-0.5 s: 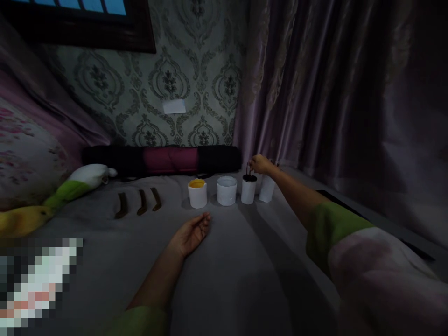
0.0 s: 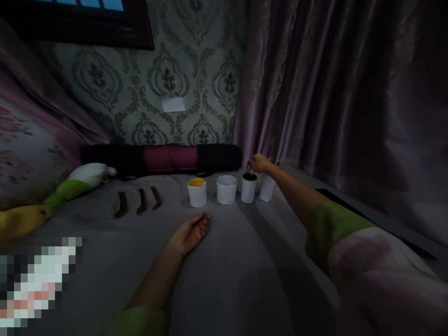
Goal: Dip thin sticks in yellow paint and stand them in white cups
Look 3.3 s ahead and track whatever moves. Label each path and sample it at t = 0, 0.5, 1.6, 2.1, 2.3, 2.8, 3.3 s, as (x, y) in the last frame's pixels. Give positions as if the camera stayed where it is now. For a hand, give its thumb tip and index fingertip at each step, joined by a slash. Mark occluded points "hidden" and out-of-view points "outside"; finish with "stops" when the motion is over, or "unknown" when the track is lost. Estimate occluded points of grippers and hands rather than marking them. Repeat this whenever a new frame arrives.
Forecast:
right hand: (248, 162)/(248, 167) (247, 163)/(246, 168) (255, 157)/(254, 161) (249, 174)/(249, 181) (237, 193)/(236, 200) (223, 200)/(218, 207) (224, 200)/(218, 207)

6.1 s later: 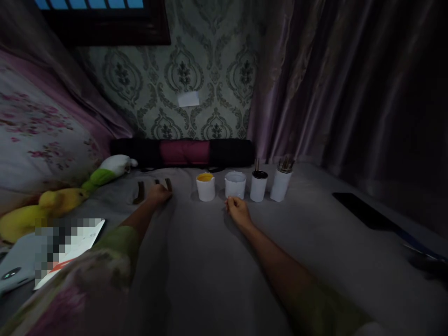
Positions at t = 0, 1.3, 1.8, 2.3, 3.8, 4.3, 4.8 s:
thin wooden stick: hidden hidden hidden (171, 187) (180, 187) (178, 184) (180, 182)
left hand: (172, 195)/(168, 198) (170, 195)/(170, 195) (174, 185)/(174, 185) (179, 192)/(180, 192) (190, 196)/(193, 195) (189, 196)/(193, 196) (190, 200)/(192, 198)

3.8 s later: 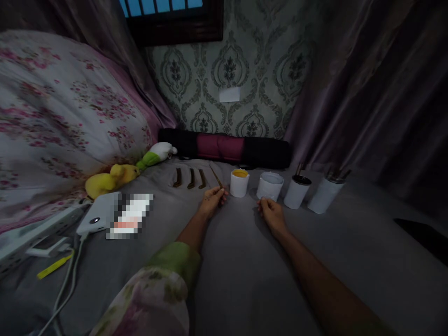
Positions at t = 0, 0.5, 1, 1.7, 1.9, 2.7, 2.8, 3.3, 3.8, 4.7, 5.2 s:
thin wooden stick: (217, 178) (217, 175) (220, 174) (243, 178) (253, 173) (269, 181) (270, 182) (271, 185) (268, 189) (273, 191) (273, 192)
left hand: (225, 189)/(227, 189) (226, 189)/(228, 189) (227, 193)/(228, 191) (244, 197)/(247, 192) (253, 200)/(256, 196) (256, 211)/(263, 209) (256, 212)/(262, 209) (255, 214)/(262, 209) (259, 215)/(264, 211) (266, 220)/(269, 214) (265, 220)/(267, 214)
right hand: (262, 197)/(257, 204) (262, 197)/(257, 204) (264, 199)/(257, 205) (263, 199)/(257, 205) (262, 199)/(257, 205) (271, 194)/(262, 198) (272, 193)/(262, 197) (266, 193)/(262, 198) (264, 193)/(263, 198) (270, 194)/(267, 197) (283, 171)/(279, 176)

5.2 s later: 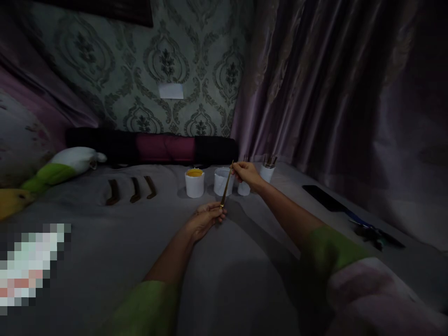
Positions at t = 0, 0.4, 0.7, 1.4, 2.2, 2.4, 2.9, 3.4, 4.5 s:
thin wooden stick: (227, 184) (229, 183) (239, 178) (263, 147) (253, 156) (251, 159) (249, 161) stops
left hand: (224, 211)/(224, 205) (224, 211)/(225, 205) (218, 206)/(221, 204) (211, 205)/(213, 201) stops
right hand: (232, 164)/(230, 169) (236, 158)/(235, 164) (249, 152)/(250, 160) (276, 116)/(273, 125) (255, 145)/(253, 151) (253, 149)/(252, 155) (250, 154)/(249, 160) (250, 157)/(249, 161) (232, 178)/(229, 185)

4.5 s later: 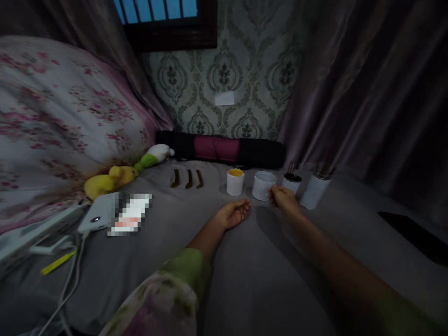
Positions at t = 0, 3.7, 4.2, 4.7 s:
left hand: (245, 203)/(249, 201) (206, 180)/(201, 186) (204, 185)/(200, 190) (205, 185)/(201, 190)
right hand: (272, 184)/(268, 191) (262, 198)/(256, 205) stops

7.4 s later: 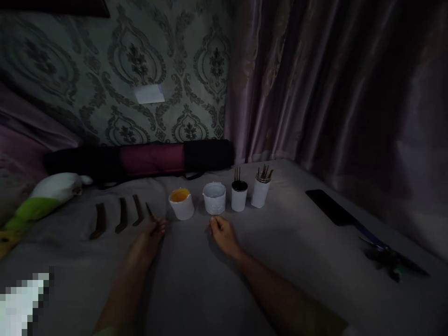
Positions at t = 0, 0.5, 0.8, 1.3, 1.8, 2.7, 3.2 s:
thin wooden stick: hidden (159, 221) (160, 224) (160, 223) (151, 220) (189, 209) (205, 209)
right hand: (212, 218)/(209, 228) (212, 218)/(209, 229) (212, 218)/(209, 229) (210, 219)/(209, 228) (208, 219)/(208, 228) (209, 219)/(207, 228) (202, 224)/(201, 223)

